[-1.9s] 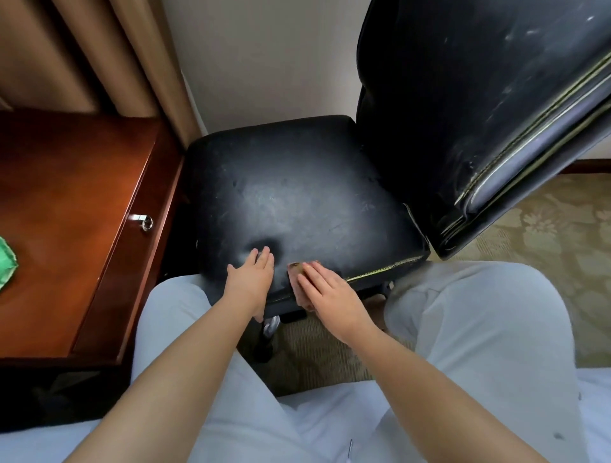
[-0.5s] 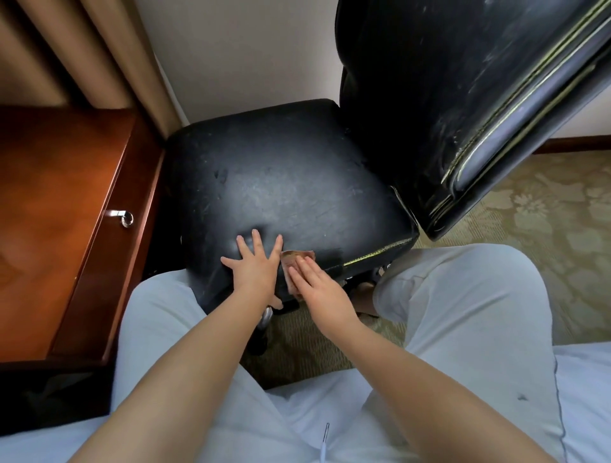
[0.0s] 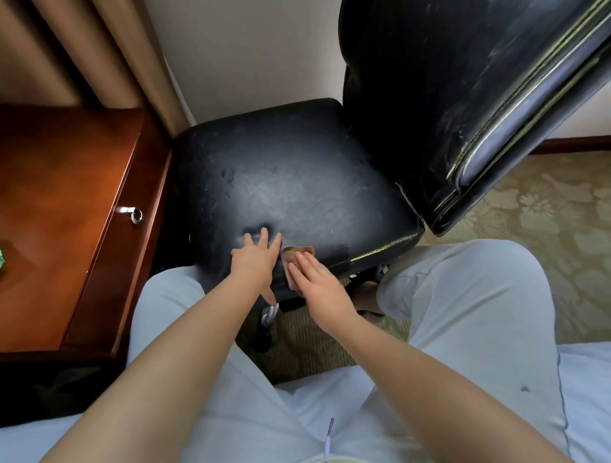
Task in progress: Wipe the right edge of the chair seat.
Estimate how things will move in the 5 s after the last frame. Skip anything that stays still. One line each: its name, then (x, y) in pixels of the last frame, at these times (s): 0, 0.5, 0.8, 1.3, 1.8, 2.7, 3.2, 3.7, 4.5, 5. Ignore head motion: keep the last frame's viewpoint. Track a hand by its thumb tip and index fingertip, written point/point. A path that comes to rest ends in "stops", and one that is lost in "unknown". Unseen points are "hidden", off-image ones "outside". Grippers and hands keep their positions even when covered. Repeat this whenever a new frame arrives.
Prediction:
small pinkish-brown cloth: (293, 262) (286, 265) (291, 267) (291, 268) (292, 271) (312, 261) (315, 258) (314, 259) (338, 253) (315, 260)
left hand: (272, 301)/(277, 230) (273, 302)/(273, 231) (273, 302)/(272, 231) (273, 302)/(271, 231) (273, 303)/(272, 232) (273, 304)/(273, 232) (253, 299)/(263, 228) (276, 293)/(286, 225) (286, 289)/(300, 226) (287, 292)/(299, 230)
right hand: (313, 302)/(295, 268) (307, 293)/(286, 267) (308, 299)/(296, 276) (307, 301)/(299, 277) (307, 304)/(302, 268) (342, 294)/(319, 261) (337, 282)/(320, 247) (336, 298)/(322, 263) (351, 276)/(344, 241) (331, 286)/(322, 250)

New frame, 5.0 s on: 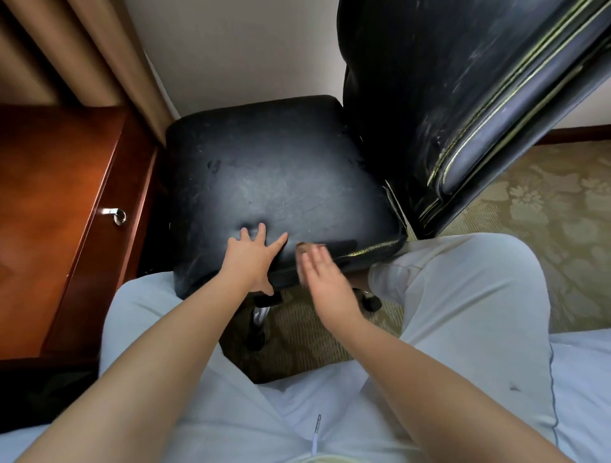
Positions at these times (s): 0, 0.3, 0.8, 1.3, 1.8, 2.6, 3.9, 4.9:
small pinkish-brown cloth: (303, 258) (308, 255) (292, 266) (297, 262) (331, 252) (354, 240) (380, 218) (359, 228)
black leather swivel chair: (349, 158) (348, 159) (347, 159) (346, 159) (348, 159) (347, 155) (339, 140) (333, 142)
left hand: (275, 290)/(285, 228) (260, 293)/(276, 231) (258, 292)/(274, 232) (257, 291)/(274, 233) (266, 292)/(276, 231) (285, 293)/(292, 224) (315, 279)/(334, 215) (291, 309)/(314, 235)
right hand: (319, 283)/(309, 248) (331, 303)/(317, 264) (319, 307)/(303, 271) (315, 282)/(300, 249) (340, 277)/(341, 239) (353, 261)/(369, 233) (372, 235)/(385, 217) (354, 245)/(367, 224)

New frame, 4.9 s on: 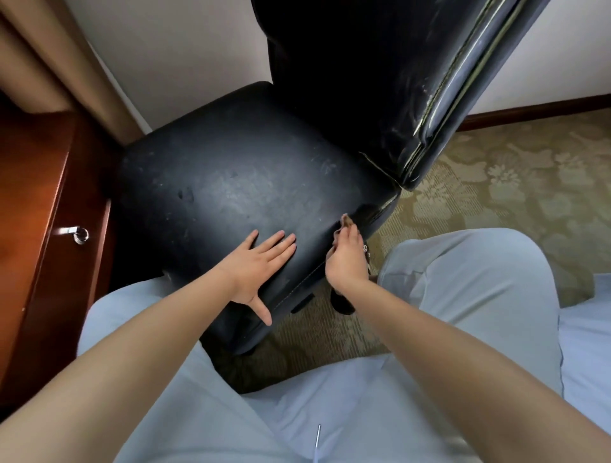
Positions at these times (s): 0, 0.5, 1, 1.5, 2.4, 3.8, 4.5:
small pinkish-brown cloth: (342, 227) (331, 253) (278, 282) (294, 301) (302, 246) (323, 220) (351, 205)
black leather swivel chair: (306, 138) (307, 141) (305, 141) (305, 144) (309, 140) (317, 131) (320, 121)
left hand: (277, 320)/(295, 239) (265, 329)/(291, 245) (251, 329)/(290, 249) (250, 329)/(290, 249) (255, 329)/(290, 247) (307, 248)/(305, 215) (339, 208)/(342, 189)
right hand: (338, 246)/(349, 222) (328, 274)/(337, 243) (287, 309)/(281, 272) (299, 337)/(281, 332) (303, 268)/(298, 240) (318, 237)/(327, 214) (345, 220)/(358, 204)

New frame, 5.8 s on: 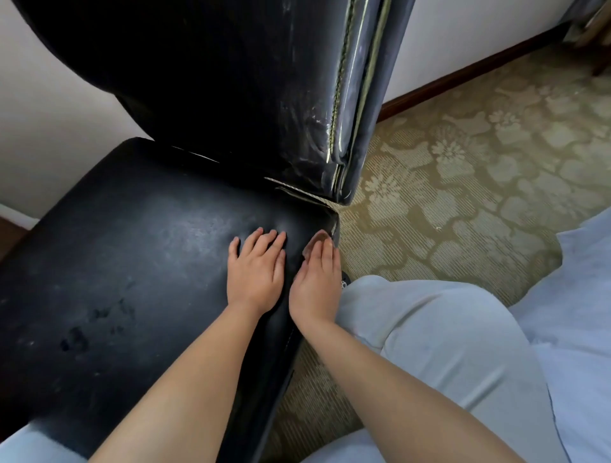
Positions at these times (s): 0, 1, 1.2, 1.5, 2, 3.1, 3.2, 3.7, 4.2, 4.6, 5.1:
small pinkish-brown cloth: (315, 242) (319, 208) (314, 228) (317, 211) (314, 226) (306, 202) (305, 212) (308, 189) (322, 187) (310, 186) (292, 182)
left hand: (282, 249)/(282, 234) (282, 242)/(280, 220) (282, 242)/(280, 220) (281, 239)/(279, 218) (282, 237)/(278, 215) (283, 231)/(279, 214) (280, 227)/(277, 217) (281, 223)/(273, 200) (275, 223)/(258, 205) (267, 216)/(261, 211) (268, 212)/(253, 195)
right hand: (307, 258)/(322, 238) (315, 223)/(326, 203) (308, 244)/(320, 223) (312, 228)/(323, 207) (309, 242)/(320, 221) (306, 219)/(313, 201) (302, 229)/(309, 210) (309, 202)/(310, 192) (320, 194)/(318, 187) (311, 195)/(311, 188) (296, 193)/(294, 192)

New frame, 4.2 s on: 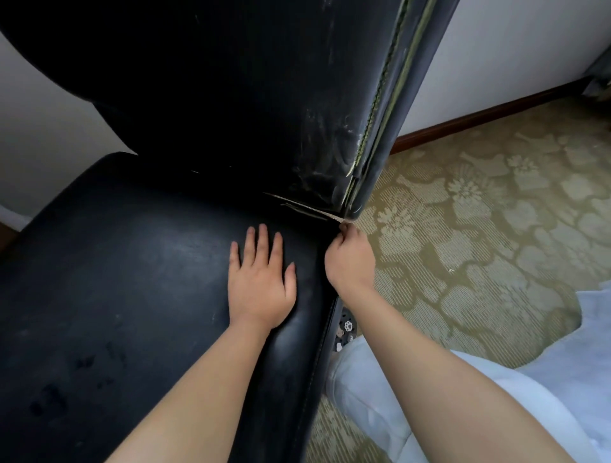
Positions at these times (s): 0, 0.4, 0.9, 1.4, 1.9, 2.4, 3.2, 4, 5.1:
small pinkish-brown cloth: (346, 225) (333, 223) (313, 215) (285, 204) (276, 206) (297, 212) (334, 243) (326, 318) (321, 367)
black leather swivel chair: (220, 191) (220, 191) (220, 191) (220, 191) (220, 191) (220, 191) (220, 191) (219, 198) (211, 223)
left hand: (290, 262)/(272, 237) (282, 253)/(275, 244) (283, 248)/(268, 225) (278, 250)/(265, 231) (269, 246)/(257, 231) (270, 247)/(257, 230) (272, 247)/(259, 227) (282, 281)/(279, 248) (269, 382)/(281, 340)
right hand: (343, 233)/(340, 224) (334, 233)/(333, 225) (316, 229)/(313, 227) (288, 214)/(282, 193) (281, 218)/(273, 195) (300, 225)/(300, 211) (327, 257)/(336, 239) (314, 335)/(337, 310) (309, 382)/(320, 362)

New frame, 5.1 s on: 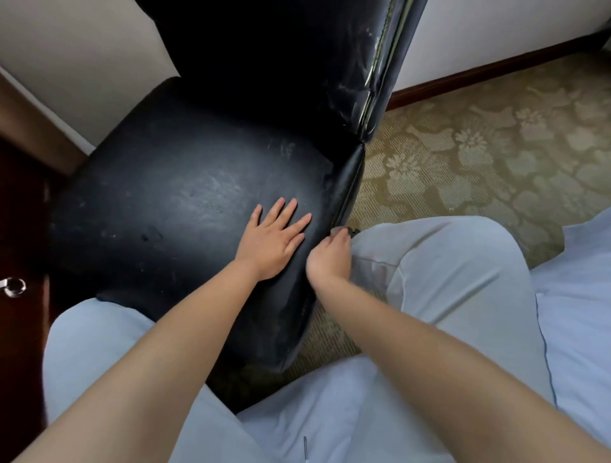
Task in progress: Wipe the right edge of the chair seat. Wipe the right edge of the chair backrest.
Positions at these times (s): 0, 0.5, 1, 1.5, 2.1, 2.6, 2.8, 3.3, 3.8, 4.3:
small pinkish-brown cloth: (338, 233) (304, 285) (272, 302) (330, 240) (359, 182) (362, 165) (357, 178) (372, 200) (377, 216) (425, 154)
black leather swivel chair: (255, 126) (253, 126) (249, 129) (253, 126) (254, 112) (255, 109) (261, 124) (284, 152) (291, 159) (298, 123)
left hand: (302, 231)/(310, 208) (303, 236)/(311, 215) (300, 235)/(309, 212) (298, 219)/(304, 200) (292, 215)/(306, 206) (323, 234)/(316, 199) (331, 252)/(322, 208) (339, 264)/(335, 210) (325, 223)/(324, 208) (392, 89)/(408, 48)
right hand: (329, 239)/(337, 233) (294, 298)/(315, 271) (270, 330)/(270, 296) (341, 215)/(336, 209) (377, 143)/(370, 148) (390, 134)/(369, 122) (384, 145)/(362, 137) (413, 167)/(394, 155) (420, 191)/(401, 183) (476, 122)/(462, 106)

